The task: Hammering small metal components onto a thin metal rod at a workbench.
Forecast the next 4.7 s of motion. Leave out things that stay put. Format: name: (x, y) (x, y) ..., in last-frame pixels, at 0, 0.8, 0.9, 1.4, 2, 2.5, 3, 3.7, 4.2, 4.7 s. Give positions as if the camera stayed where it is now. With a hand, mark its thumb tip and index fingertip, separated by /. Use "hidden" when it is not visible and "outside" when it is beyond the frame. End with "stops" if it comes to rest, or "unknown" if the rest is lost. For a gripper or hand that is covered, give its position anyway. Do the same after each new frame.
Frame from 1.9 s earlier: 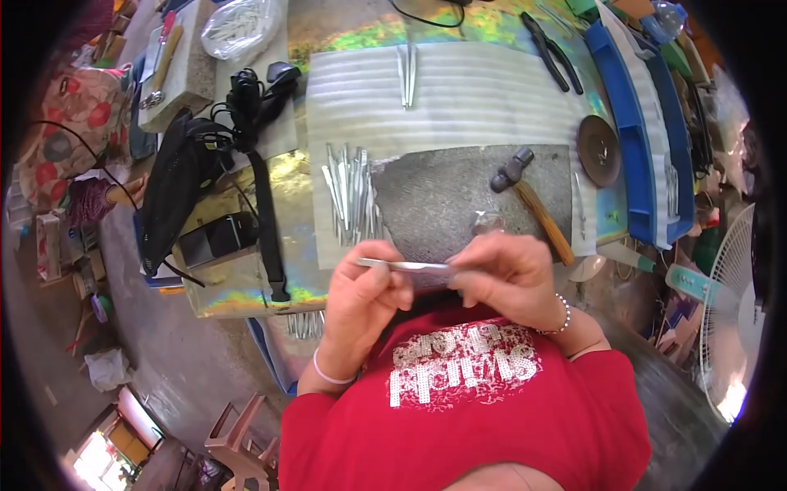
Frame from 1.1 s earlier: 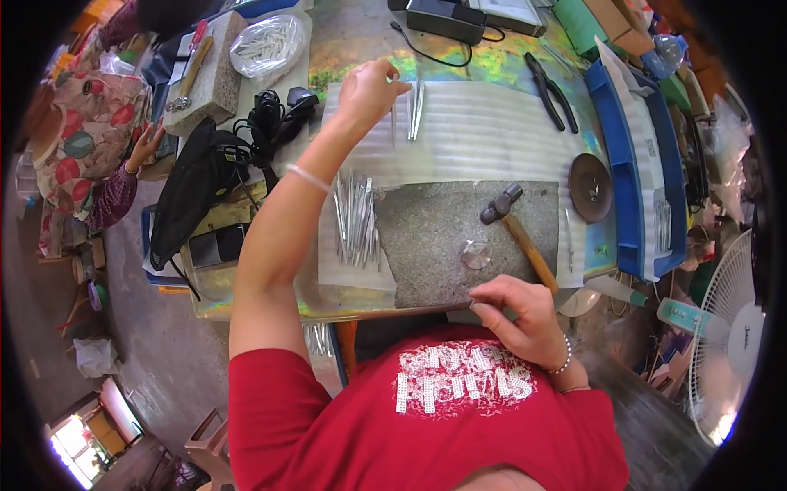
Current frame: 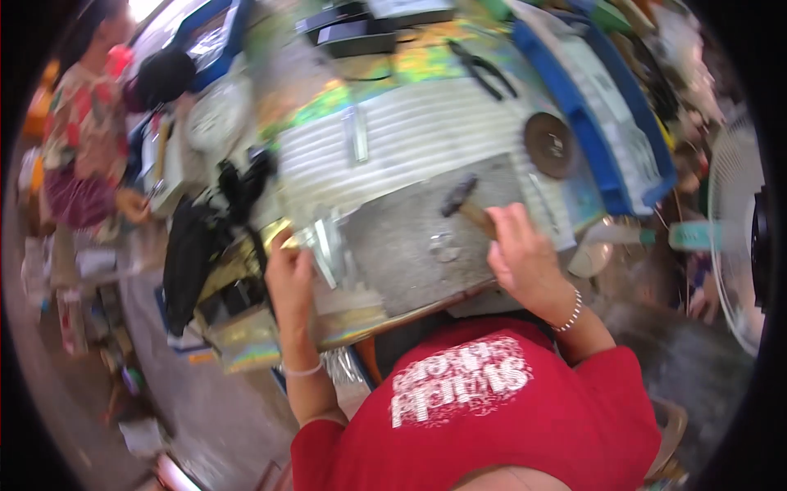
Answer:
thin silver metal rod: hidden (365, 274) (362, 272) (347, 264) (353, 282) (370, 281) (375, 270) (387, 266) (367, 277) (385, 270)
tiny metal pin: hidden hidden hidden hidden hidden hidden hidden hidden (544, 139) (463, 274)
left hand: (302, 253)/(288, 234) (366, 271)/(366, 261) (367, 270)/(367, 260) (359, 266)/(358, 254) (365, 286)/(364, 274) (381, 286)/(377, 271) (395, 279)/(384, 258) (412, 282)/(408, 265) (386, 284)/(389, 275) (387, 275)/(394, 266)
right hand: (501, 247)/(497, 212) (493, 243)/(498, 215) (491, 240)/(494, 209) (486, 240)/(490, 206) (489, 244)/(496, 212) (555, 140)/(555, 135) (556, 141)/(555, 137) (562, 139)/(567, 142) (548, 142)/(546, 139) (473, 269)/(472, 263)

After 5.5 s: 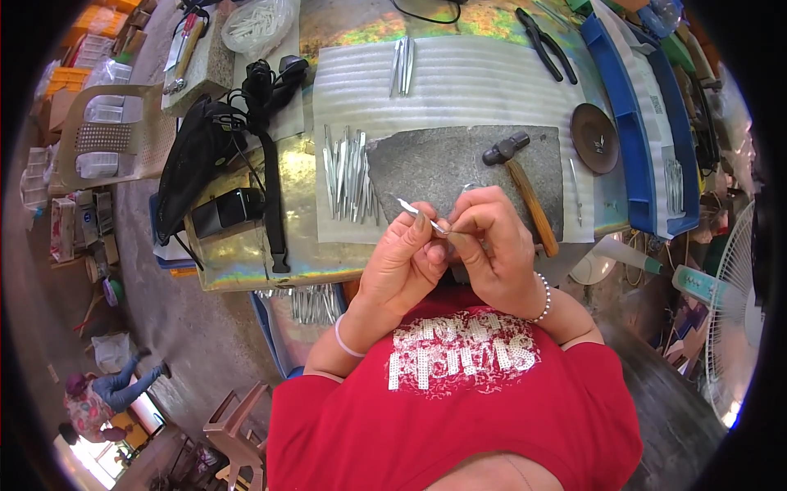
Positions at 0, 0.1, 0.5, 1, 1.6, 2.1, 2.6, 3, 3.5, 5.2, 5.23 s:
ball-peen hammer with wooden handle: (523, 188) (523, 188) (523, 188) (537, 195) (548, 216) (547, 217) (504, 238) (570, 230) (565, 260) (579, 213) (568, 210)
thin silver metal rod: (422, 217) (413, 218) (388, 215) (420, 193) (433, 196) (435, 193) (465, 211) (488, 225) (487, 221) (420, 175) (414, 175)
left hand: (413, 216)/(427, 213) (411, 217)/(424, 212) (395, 218)/(407, 216) (449, 205)/(452, 199) (457, 200)/(462, 201) (458, 198)/(461, 202) (474, 231)/(487, 213) (470, 219)/(478, 213) (464, 214)/(480, 210) (454, 197)/(460, 201) (440, 186)/(450, 197)
right hand: (450, 234)/(460, 224) (446, 232)/(457, 224) (493, 226)/(509, 177) (533, 215)/(540, 181) (535, 234)/(541, 190) (532, 237)/(537, 196) (498, 258)/(503, 219) (557, 260)/(565, 208) (561, 295)/(568, 235) (564, 247)/(573, 195) (558, 234)/(566, 185)

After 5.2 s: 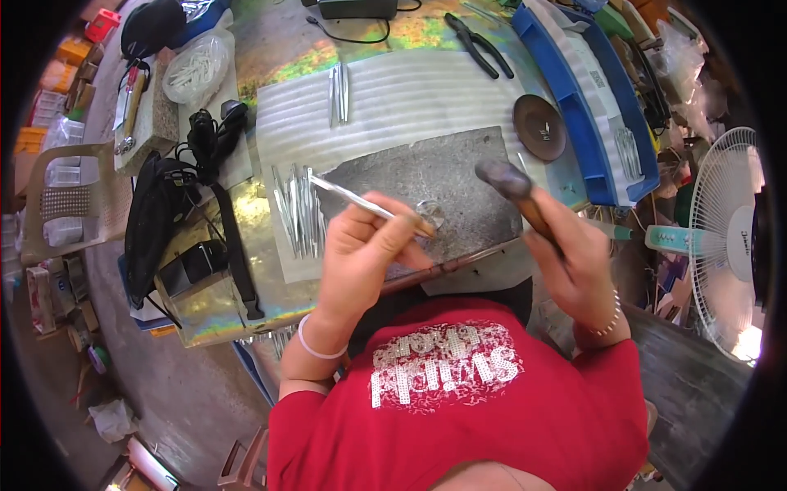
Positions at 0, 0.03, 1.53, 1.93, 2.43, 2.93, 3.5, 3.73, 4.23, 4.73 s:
ball-peen hammer with wooden handle: (529, 210) (518, 208) (457, 195) (457, 195) (457, 195) (457, 195) (457, 195) (457, 195) (457, 195) (474, 200)
thin silver metal rod: (366, 205) (360, 206) (431, 251) (437, 254) (430, 286) (435, 278) (448, 283) (460, 262) (384, 231) (387, 214)
thin silver metal rod: (523, 164) (523, 164) (451, 259) (445, 252) (434, 286) (443, 275) (456, 281) (531, 259) (521, 170) (523, 181)
left hand: (403, 219)/(409, 222) (387, 213)/(399, 220) (428, 271)/(428, 255) (428, 274)/(423, 264) (436, 268)/(432, 271) (451, 246)/(440, 263) (473, 258)/(452, 272) (473, 268)/(463, 254) (401, 241)/(397, 232) (410, 221)/(411, 214)
right hand: (523, 243)/(521, 192) (514, 231)/(512, 184) (453, 253)/(447, 241) (434, 268)/(438, 252) (432, 239)/(442, 246) (436, 211)/(445, 227) (462, 219)/(465, 233) (542, 188)/(528, 205) (521, 157)/(527, 147) (489, 231)/(483, 193)

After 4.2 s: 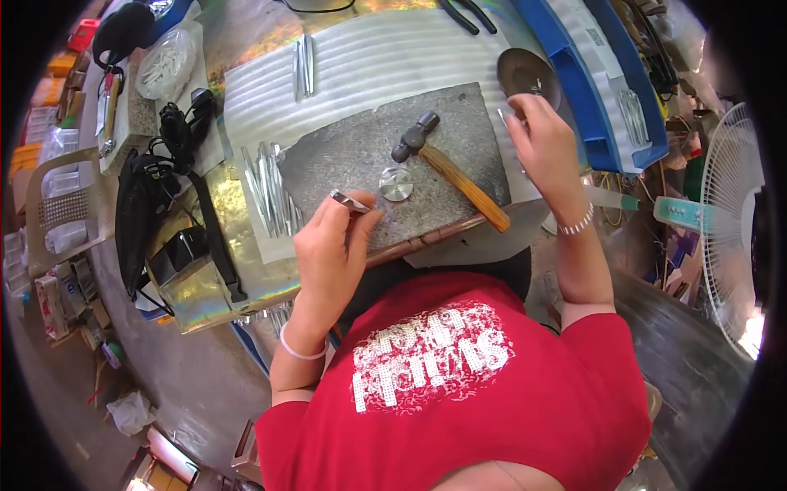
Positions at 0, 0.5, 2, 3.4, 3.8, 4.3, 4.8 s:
ball-peen hammer with wooden handle: (450, 172) (445, 165) (451, 171) (474, 174) (473, 179) (471, 181) (492, 188)
thin silver metal rod: (352, 204) (352, 185) hidden (336, 181) (342, 180) (345, 186) (408, 218)
left hand: (372, 213)/(365, 203) (379, 191)/(379, 183) (354, 174)/(356, 178) (374, 192)/(373, 185) (380, 188)/(378, 182) (378, 187)/(377, 182) (393, 212)/(403, 184)
right hand: (509, 115)/(516, 105) (474, 199)/(463, 157) (448, 202)/(449, 182) (456, 194)/(457, 181) (459, 201)/(460, 184) (458, 202)/(458, 184) (447, 232)/(442, 193)

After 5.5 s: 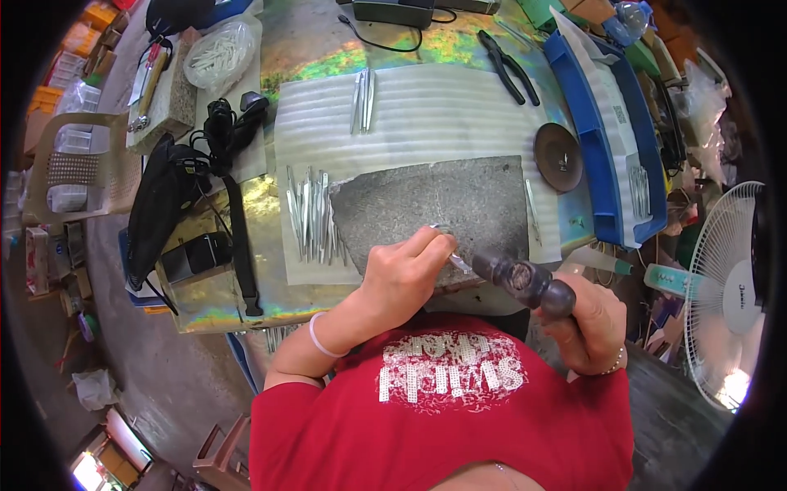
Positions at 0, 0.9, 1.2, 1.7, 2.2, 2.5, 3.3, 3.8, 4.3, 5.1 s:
ball-peen hammer with wooden handle: (541, 298) (491, 208) stops
thin silver metal rod: (459, 261) (374, 231) (398, 238) (445, 267) (433, 303) (430, 294) (408, 276) (397, 283) (457, 264) (462, 268)
thin silver metal rod: (532, 211) (532, 211) (532, 211) (532, 211) (532, 211) (532, 211) (531, 196) (508, 235) (473, 289) (472, 264)
left hand: (436, 257)/(450, 246) (390, 241)/(406, 233) (408, 241)/(415, 235) (404, 255)/(422, 247) (432, 308)/(434, 296) (430, 295)/(426, 290) (391, 281)/(381, 274) (384, 270)/(393, 269) (445, 273)/(454, 258) (448, 283)/(446, 272)
right hand: (540, 321)/(540, 284) (506, 242)/(503, 206) (475, 262)/(481, 223) (474, 257)/(474, 248) (434, 281)/(430, 276) (428, 269)/(424, 268) (528, 206)/(532, 198) (538, 212)/(539, 199) (487, 264)/(477, 261) (458, 273)/(463, 258)

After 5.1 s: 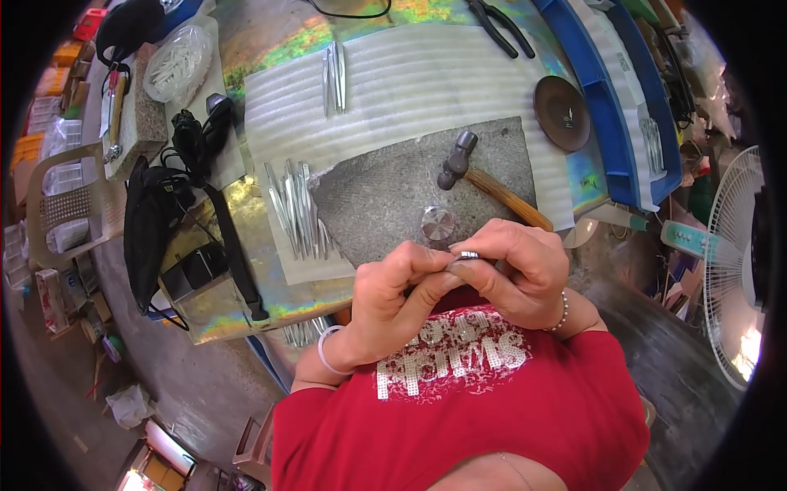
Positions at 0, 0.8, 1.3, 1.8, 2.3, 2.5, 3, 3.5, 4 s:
ball-peen hammer with wooden handle: (491, 187) (491, 187) (491, 187) (491, 187) (491, 187) (496, 191) (510, 202) (528, 209) (462, 285)
thin silver metal rod: (462, 257) (443, 285) (446, 293) (441, 255) (379, 247) (370, 227) (390, 224) (394, 230) hidden
thin silver metal rod: (472, 255) (447, 291) (452, 295) (561, 242) (532, 158) (549, 174) stops
left hand: (448, 275)/(445, 263) (460, 266)/(442, 260) (475, 275)/(451, 272) (444, 284)/(431, 256) (397, 251)/(392, 244) (409, 238)/(408, 232) (421, 230)/(425, 224) (426, 234)/(426, 229) (440, 252)/(452, 238)
right hand: (457, 268)/(460, 250) (455, 217)/(463, 237) (468, 226)/(472, 243) (587, 175)/(575, 190) (537, 151)/(546, 147) (518, 209)/(522, 178) (511, 224)/(514, 192) (522, 234)/(521, 200) (467, 294)/(462, 262)

